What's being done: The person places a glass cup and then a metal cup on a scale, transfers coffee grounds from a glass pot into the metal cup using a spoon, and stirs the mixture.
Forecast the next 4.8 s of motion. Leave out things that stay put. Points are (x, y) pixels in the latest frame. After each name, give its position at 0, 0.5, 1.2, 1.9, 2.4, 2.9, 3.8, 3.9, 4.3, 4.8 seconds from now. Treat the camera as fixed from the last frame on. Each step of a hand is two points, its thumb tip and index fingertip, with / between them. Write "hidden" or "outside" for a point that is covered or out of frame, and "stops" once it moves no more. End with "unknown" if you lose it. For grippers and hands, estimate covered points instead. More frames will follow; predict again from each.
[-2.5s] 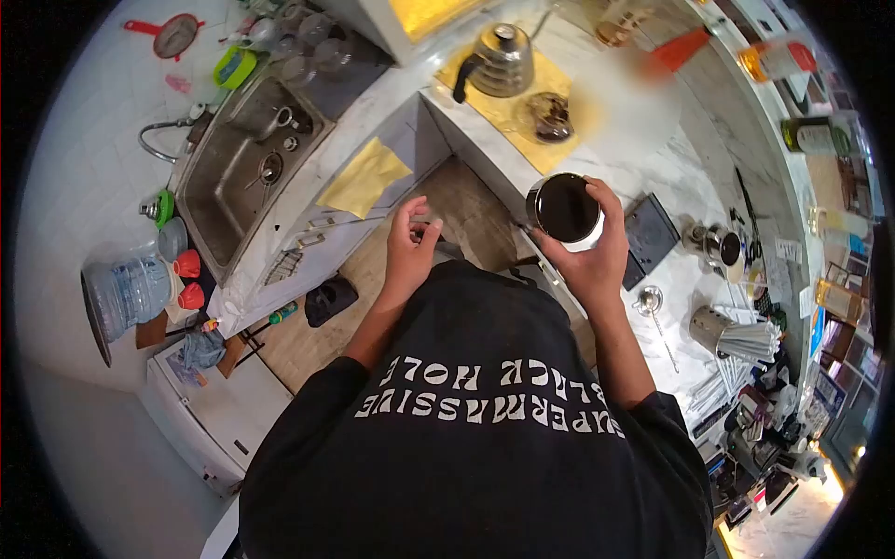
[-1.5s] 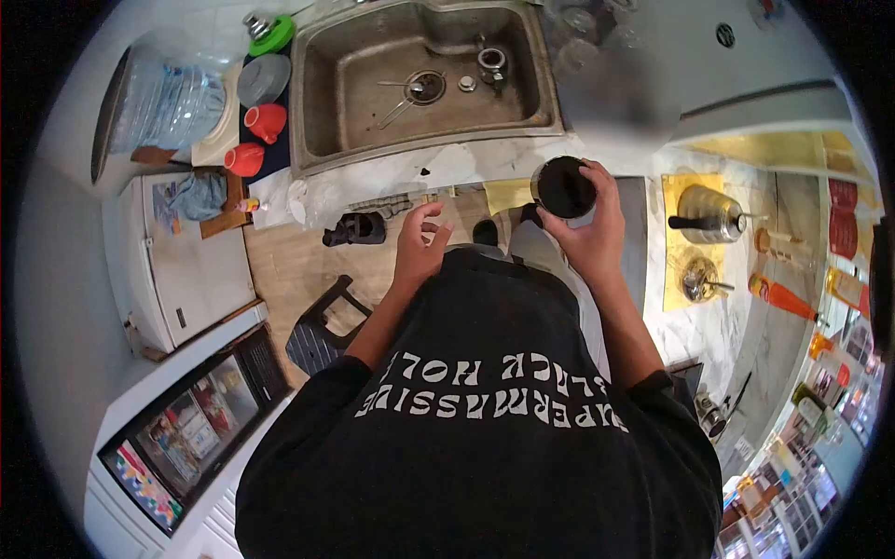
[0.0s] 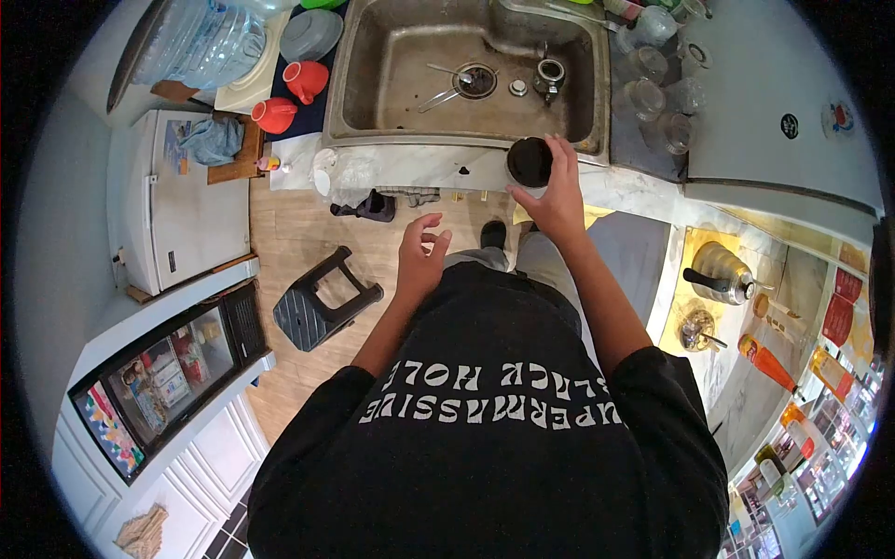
ribbed clear glass cup: (671, 134) (671, 134) (671, 134) (671, 134) (672, 138) (686, 226) (681, 426) (674, 436) (658, 457) (652, 467)
left hand: (449, 234)/(439, 216) (481, 236)/(478, 216) (621, 318)/(625, 301) (613, 220)/(618, 198) (596, 184)/(600, 165) (652, 221)/(657, 186) (674, 436)/(705, 412) (667, 444)/(697, 420) (657, 460)/(680, 447) (642, 421)/(649, 404)
right hand: (516, 187)/(549, 138) (582, 244)/(628, 224) (656, 365)/(679, 361) (687, 179)/(711, 168) (667, 149)/(692, 127) (705, 268)/(718, 248) (661, 442)/(689, 426) (655, 451)/(684, 437) (640, 459)/(666, 455) (642, 462)/(654, 471)

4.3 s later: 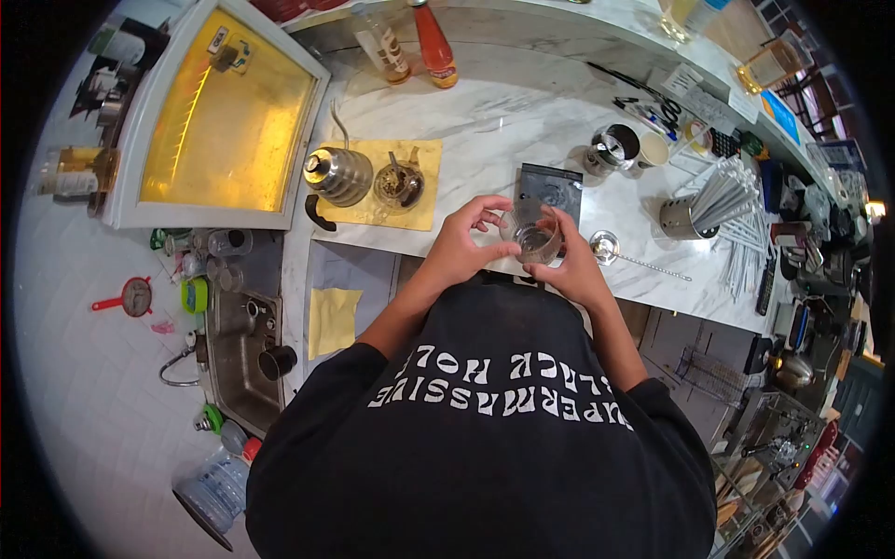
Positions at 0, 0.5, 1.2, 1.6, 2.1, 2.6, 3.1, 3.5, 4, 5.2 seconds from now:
ribbed clear glass cup: (533, 233) (594, 212) (608, 201) (608, 201) (608, 200) (608, 200) (608, 200) (608, 200) (608, 200) (533, 190)
black digital scale: (550, 200) (550, 200) (550, 200) (550, 200) (548, 211) (541, 215) (536, 216) (525, 214) stops
left hand: (516, 250)/(507, 202) (523, 235)/(505, 224) (523, 229)/(509, 227) (521, 229)/(510, 229) (520, 223)/(509, 224) (517, 228)/(504, 231) (510, 227)/(497, 230) (500, 225)/(488, 231) (475, 223)/(461, 210) (471, 234)/(461, 209)
right hand: (528, 268)/(547, 208) (577, 235)/(613, 200) (594, 215)/(628, 191) (595, 215)/(630, 195) (581, 229)/(586, 220) (573, 234)/(580, 216) (567, 241)/(572, 219) (558, 239)/(561, 217) (605, 216)/(634, 196) (527, 205)/(544, 164)

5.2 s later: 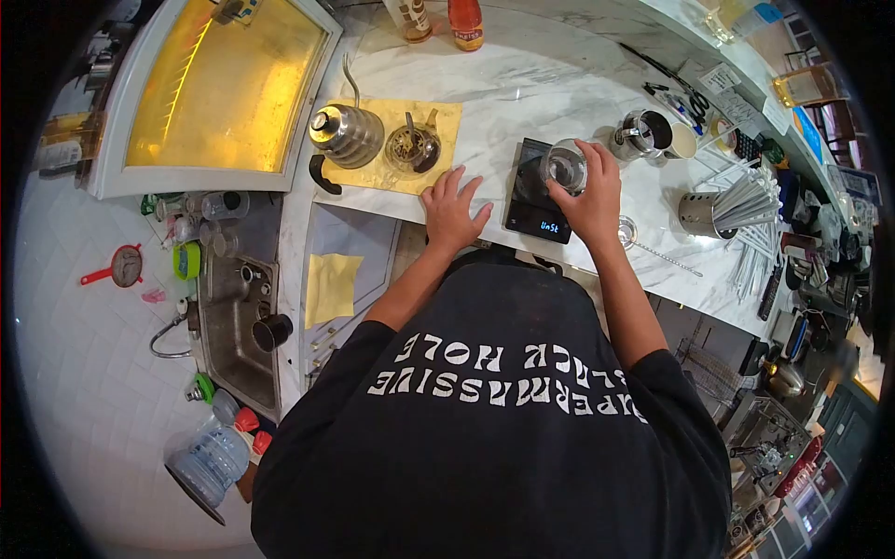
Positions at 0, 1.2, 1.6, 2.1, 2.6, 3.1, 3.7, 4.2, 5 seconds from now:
steel coffee filter cup with handle: (647, 133) (647, 133) (647, 133) (647, 133) (647, 133) (647, 133) (647, 133) (646, 129) (570, 159)
round metal filter press disc: hidden hidden hidden hidden hidden hidden (648, 133) (647, 128) (569, 158)
left hand: (488, 207)/(479, 179) (488, 208)/(480, 182) (432, 210)/(425, 200) (389, 185)/(385, 176) (421, 184)/(420, 171) (578, 166)/(580, 143) (636, 136)/(624, 130) (635, 129)/(628, 135) (547, 173)/(548, 180)
right hand: (555, 183)/(578, 142) (566, 204)/(605, 171) (539, 186)/(572, 154) (474, 172)/(496, 144) (511, 188)/(537, 166) (635, 224)/(653, 210) (671, 219)/(684, 202) (686, 222)/(698, 206) (653, 213)/(662, 192)

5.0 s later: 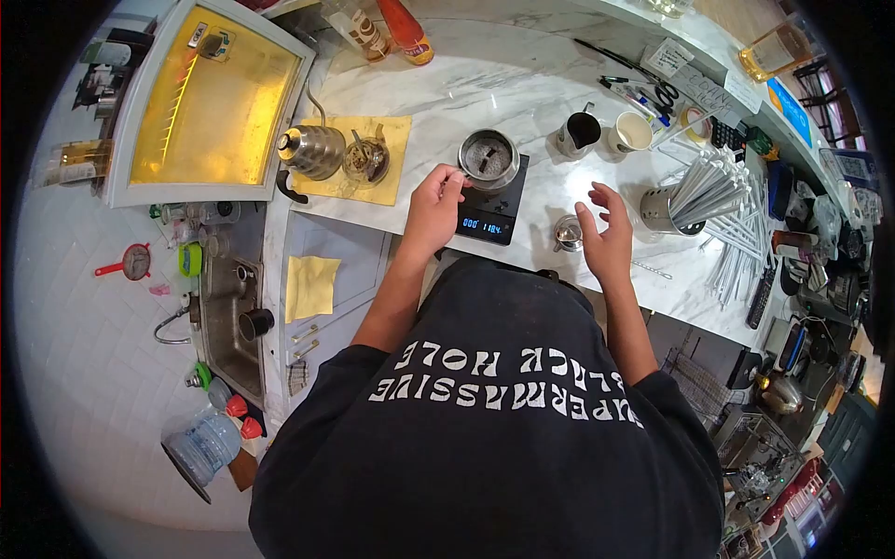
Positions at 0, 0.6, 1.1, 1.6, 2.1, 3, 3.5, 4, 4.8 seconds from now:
long twisted bar spoon: (633, 261) (633, 261) (633, 261) (608, 252) (579, 211) (556, 208) (524, 206) (536, 209) (564, 211)
round metal filter press disc: (487, 158) (487, 166) (487, 166) (487, 166) (487, 166) (487, 166) (487, 166) (488, 165) (499, 139)
left hand: (459, 175)/(465, 181) (449, 179)/(447, 176) (469, 234)/(464, 226) (491, 247)/(487, 239) (465, 231)/(459, 218) (456, 183)/(456, 183) stops
right hand: (580, 206)/(593, 184) (579, 218)/(593, 197) (610, 257)/(616, 248) (612, 260)/(613, 251) (595, 231)/(592, 218) (536, 194)/(523, 165) (564, 231)/(565, 185) (583, 237)/(572, 226) (629, 300)/(611, 267)

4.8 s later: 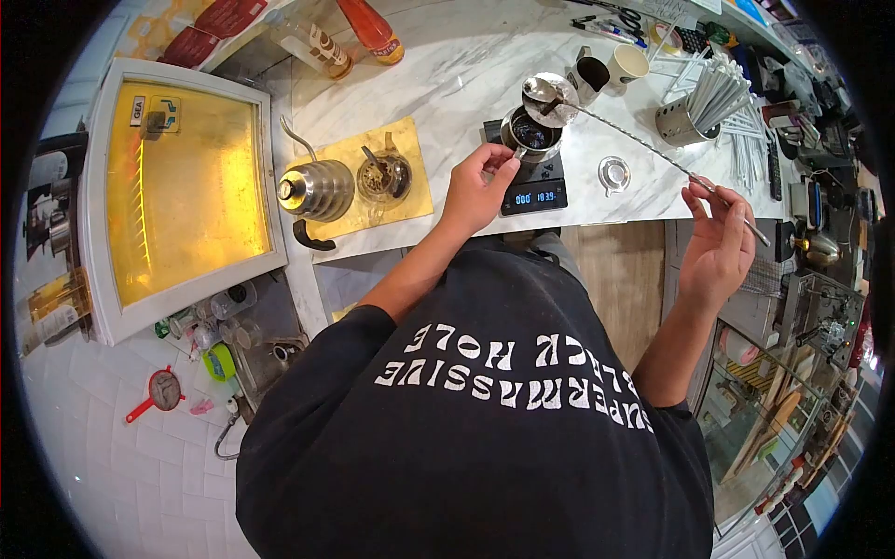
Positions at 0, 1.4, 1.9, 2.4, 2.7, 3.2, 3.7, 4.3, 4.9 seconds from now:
long twisted bar spoon: (650, 150) (622, 167) (626, 167) (614, 168) (629, 167) (632, 159) (696, 115) (629, 102) (615, 114)
round metal filter press disc: (550, 99) (531, 129) stops
left hand: (515, 163)/(511, 159) (517, 162)/(513, 160) (517, 160)/(513, 158) (516, 160)/(512, 159) (515, 159)/(512, 158) (517, 161)/(511, 160) (502, 167)/(489, 154) (516, 199)/(505, 190) (525, 215)/(512, 206)
right hand: (741, 208)/(717, 186) (688, 190)/(658, 179) (695, 191)/(668, 178) (667, 201)/(644, 183) (692, 204)/(670, 186) (689, 190)/(667, 174) (763, 146)/(744, 126) (640, 116)/(640, 106) (619, 142)/(633, 112)

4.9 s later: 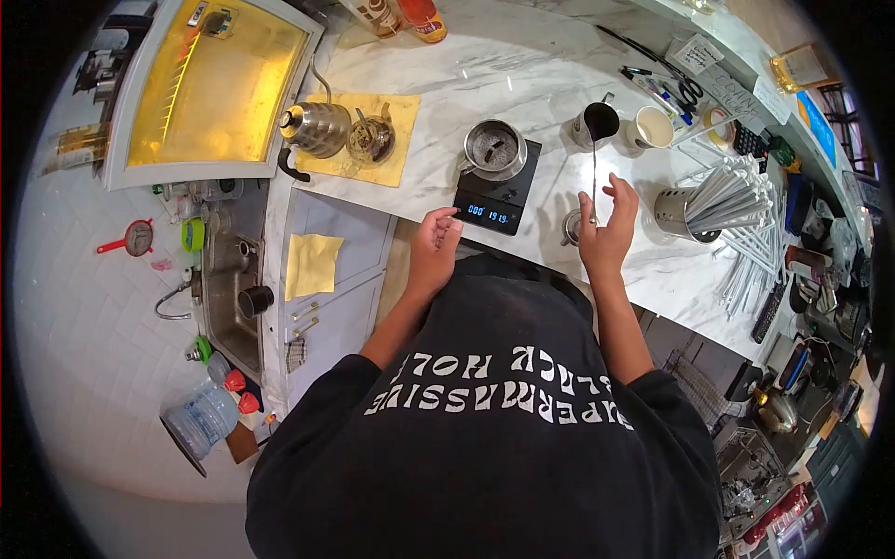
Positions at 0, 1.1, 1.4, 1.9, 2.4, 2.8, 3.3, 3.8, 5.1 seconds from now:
glass pot with coffee grounds: (371, 140) (371, 139) (352, 149) (259, 170) (225, 173) (221, 168) (240, 167) (275, 133) (396, 134)
short metal spoon: (364, 120) (364, 120) (365, 126) (276, 181) (240, 191) (240, 192) (277, 191) (297, 167) (526, 144)
left hand: (459, 224)/(455, 211) (361, 158)/(362, 174) (336, 160)/(350, 171) (246, 201)/(259, 197) (219, 207)/(228, 200) (216, 206)/(223, 199) (234, 204)/(238, 207) (262, 181)/(276, 181) (383, 171)/(388, 191)
right hand: (581, 197)/(610, 173) (411, 209)/(418, 193) (368, 197)/(377, 180) (259, 191)/(251, 179) (231, 203)/(210, 200) (228, 202)/(211, 199) (258, 196)/(253, 187) (286, 178)/(266, 168) (543, 147)/(535, 137)

